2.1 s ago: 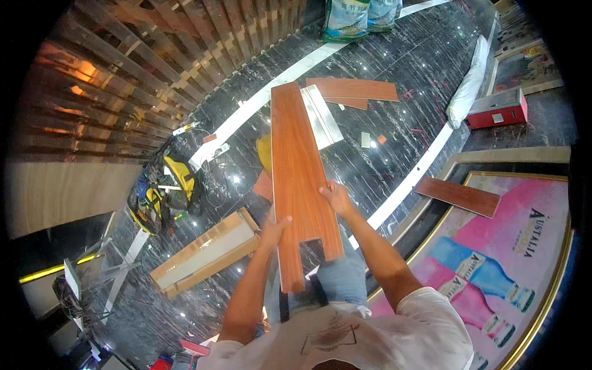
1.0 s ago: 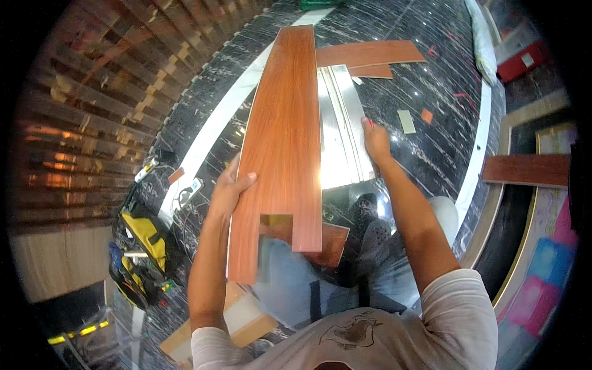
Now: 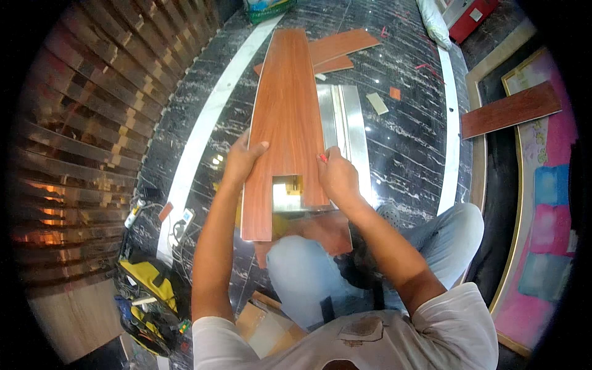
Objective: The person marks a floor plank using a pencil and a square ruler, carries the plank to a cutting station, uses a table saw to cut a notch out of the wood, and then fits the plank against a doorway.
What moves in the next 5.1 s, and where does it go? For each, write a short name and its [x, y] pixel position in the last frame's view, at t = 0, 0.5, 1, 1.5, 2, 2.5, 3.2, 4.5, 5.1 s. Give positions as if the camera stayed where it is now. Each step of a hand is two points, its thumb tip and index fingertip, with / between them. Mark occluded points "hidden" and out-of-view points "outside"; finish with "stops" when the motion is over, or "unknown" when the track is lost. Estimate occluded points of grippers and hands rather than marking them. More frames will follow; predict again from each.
notched wood-grain floor plank: [287, 116] [283, 93] [290, 82] [290, 74] [301, 69] [293, 70] [290, 76] [288, 78] [288, 83]
red pencil: [323, 158] [334, 100] [351, 94] [347, 61] [339, 77] [329, 98] [326, 103] [323, 108] [322, 115]
left hand: [269, 143]/[257, 130] [264, 125]/[255, 114] [271, 110]/[259, 100] [272, 97]/[263, 90] [277, 91]/[269, 87] [275, 91]/[269, 88] [272, 97]/[264, 92] [268, 103]/[261, 95] [267, 111]/[259, 102]
right hand: [321, 160]/[331, 159] [334, 107]/[335, 105] [351, 95]/[352, 95] [340, 69]/[348, 75] [337, 85]/[338, 86] [317, 105]/[322, 107] [316, 116]/[316, 113] [313, 123]/[314, 120] [314, 131]/[314, 127]

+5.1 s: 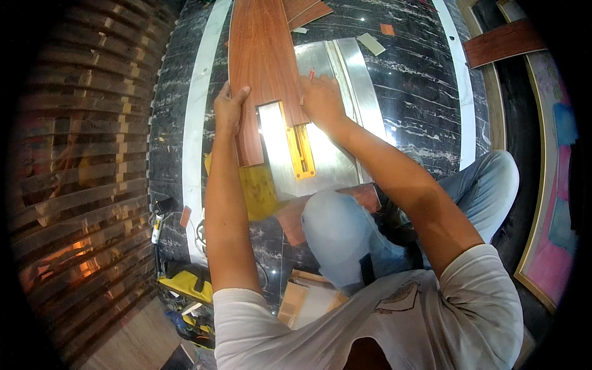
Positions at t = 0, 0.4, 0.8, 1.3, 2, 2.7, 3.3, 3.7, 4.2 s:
notched wood-grain floor plank: [262, 51] [261, 56] [262, 59] [262, 59] [259, 55] [288, 89] [289, 88] [290, 97] [287, 94]
red pencil: [312, 74] [311, 79] [312, 82] [313, 83] [315, 86] hidden hidden [393, 155] [337, 77]
thin wood offcut strip: hidden hidden hidden hidden hidden [333, 174] [332, 170] [353, 187] hidden
left hand: [249, 88]/[238, 80] [249, 93]/[237, 85] [250, 96]/[236, 88] [249, 97]/[239, 88] [246, 96]/[235, 89] [268, 143]/[262, 131] [274, 143]/[266, 131] [276, 144]/[265, 132] [273, 157]/[258, 143]
right hand: [308, 94]/[307, 90] [306, 100]/[306, 95] [307, 103]/[306, 96] [308, 104]/[307, 99] [303, 98]/[309, 98] [339, 188]/[341, 174] [332, 191]/[344, 169] [375, 151]/[378, 141] [319, 83]/[330, 75]

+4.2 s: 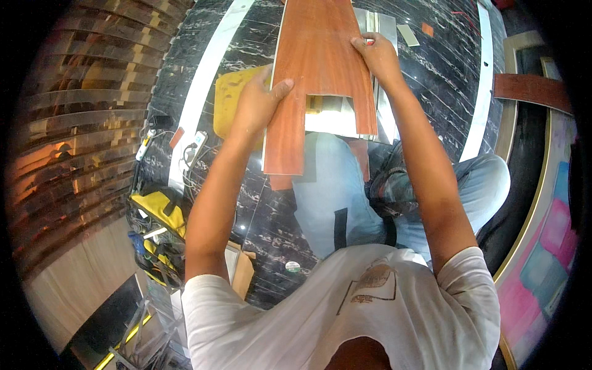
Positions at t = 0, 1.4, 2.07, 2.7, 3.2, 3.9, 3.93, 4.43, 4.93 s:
notched wood-grain floor plank: [320, 37] [323, 18] outside stops
red pencil: [369, 42] [357, 24] [357, 4] outside outside outside stops
left hand: [290, 82]/[278, 70] [290, 85]/[277, 72] [296, 31]/[289, 25] [301, 21]/[291, 12] [302, 24]/[291, 15] [302, 28]/[291, 18] [302, 28]/[291, 18] [301, 31]/[292, 21] [300, 35]/[291, 23]
right hand: [351, 39]/[364, 39] [354, 22]/[362, 24] outside/[361, 5] outside outside outside/[363, 1] stops

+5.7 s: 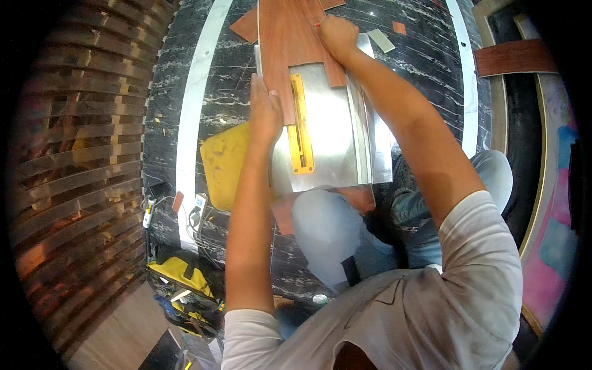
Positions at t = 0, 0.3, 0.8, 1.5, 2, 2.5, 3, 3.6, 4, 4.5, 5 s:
notched wood-grain floor plank: [290, 23] [290, 26] [290, 28] [293, 33] [293, 34] [294, 32] [294, 31] [294, 24] [304, 10] outside hidden
red pencil: [316, 25] [318, 27] [320, 31] [341, 22] [342, 25] [342, 25] [342, 24] hidden hidden hidden hidden
left hand: [273, 92]/[258, 76] [273, 95]/[258, 79] [274, 99]/[259, 82] [274, 103]/[258, 87] [273, 107]/[259, 89] [276, 108]/[262, 91] [273, 109]/[259, 92] [268, 100]/[256, 89] [304, 97]/[290, 105] [540, 113]/[518, 123] unknown
right hand: [322, 26]/[328, 28] [324, 27]/[330, 30] [325, 29]/[332, 30] [324, 33]/[332, 31] [324, 34]/[332, 32] [327, 36]/[332, 36] [324, 36]/[330, 35] [311, 23]/[316, 28] [328, 6]/[322, 12] [436, 6]/[430, 17] unknown

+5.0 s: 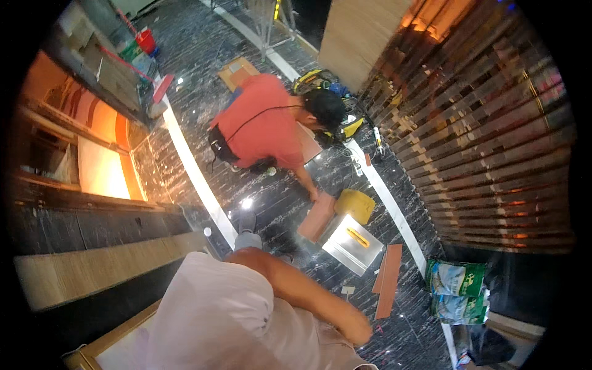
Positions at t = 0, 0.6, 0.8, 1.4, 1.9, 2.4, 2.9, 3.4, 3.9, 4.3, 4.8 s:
notched wood-grain floor plank: [351, 278] [312, 249] [277, 239] [220, 148] [149, 97] [71, 123] [57, 158] [47, 180] [49, 188] [46, 252] [65, 318]
left hand: [349, 339]/[351, 333] [278, 270]/[288, 251] [253, 221]/[248, 200] [186, 123]/[191, 119] [123, 70]/[124, 71] [61, 123]/[63, 123] [51, 161]/[53, 164] [42, 187]/[43, 190] [30, 196]/[32, 203] [64, 239]/[64, 252] [96, 294]/[95, 299]
right hand: [355, 317]/[348, 315] [326, 267]/[316, 270] [305, 239]/[296, 244] [255, 172]/[250, 178] [179, 117]/[180, 122] [161, 118]/[164, 121] [114, 124]/[117, 125] [78, 168]/[77, 169] [68, 186]/[68, 188] [53, 241]/[55, 243] [62, 313]/[64, 314]

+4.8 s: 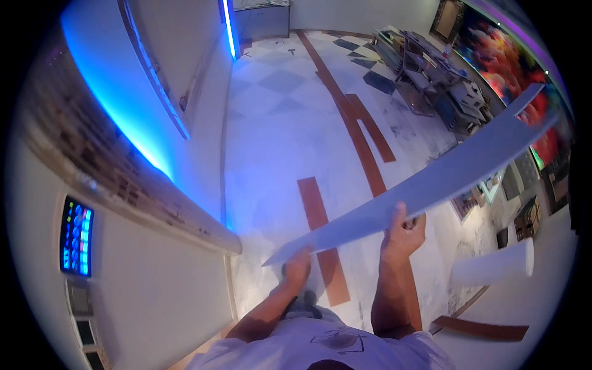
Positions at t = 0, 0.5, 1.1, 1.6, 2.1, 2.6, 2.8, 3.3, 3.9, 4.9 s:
notched wood-grain floor plank: [421, 192] [324, 117] [281, 93] [270, 72] [257, 61] [249, 48] [249, 48] [242, 46] [242, 53] [237, 71]
red pencil: hidden hidden hidden hidden [324, 84] [296, 43] [283, 35] [266, 38] hidden hidden
left hand: [307, 254]/[310, 245] [273, 155]/[271, 154] [258, 103]/[257, 108] [245, 82]/[244, 86] [240, 62]/[238, 67] [238, 46]/[237, 49] [237, 46]/[236, 51] [233, 44]/[233, 47] [232, 46]/[232, 46] [230, 84]/[230, 87]
right hand: [397, 207]/[401, 203] [371, 172]/[370, 177] [356, 142]/[355, 145] [322, 79]/[324, 84] [320, 84]/[319, 86] [295, 43]/[295, 46] [281, 35]/[282, 38] [265, 38]/[268, 39] [252, 47]/[254, 49] [242, 59]/[244, 61]

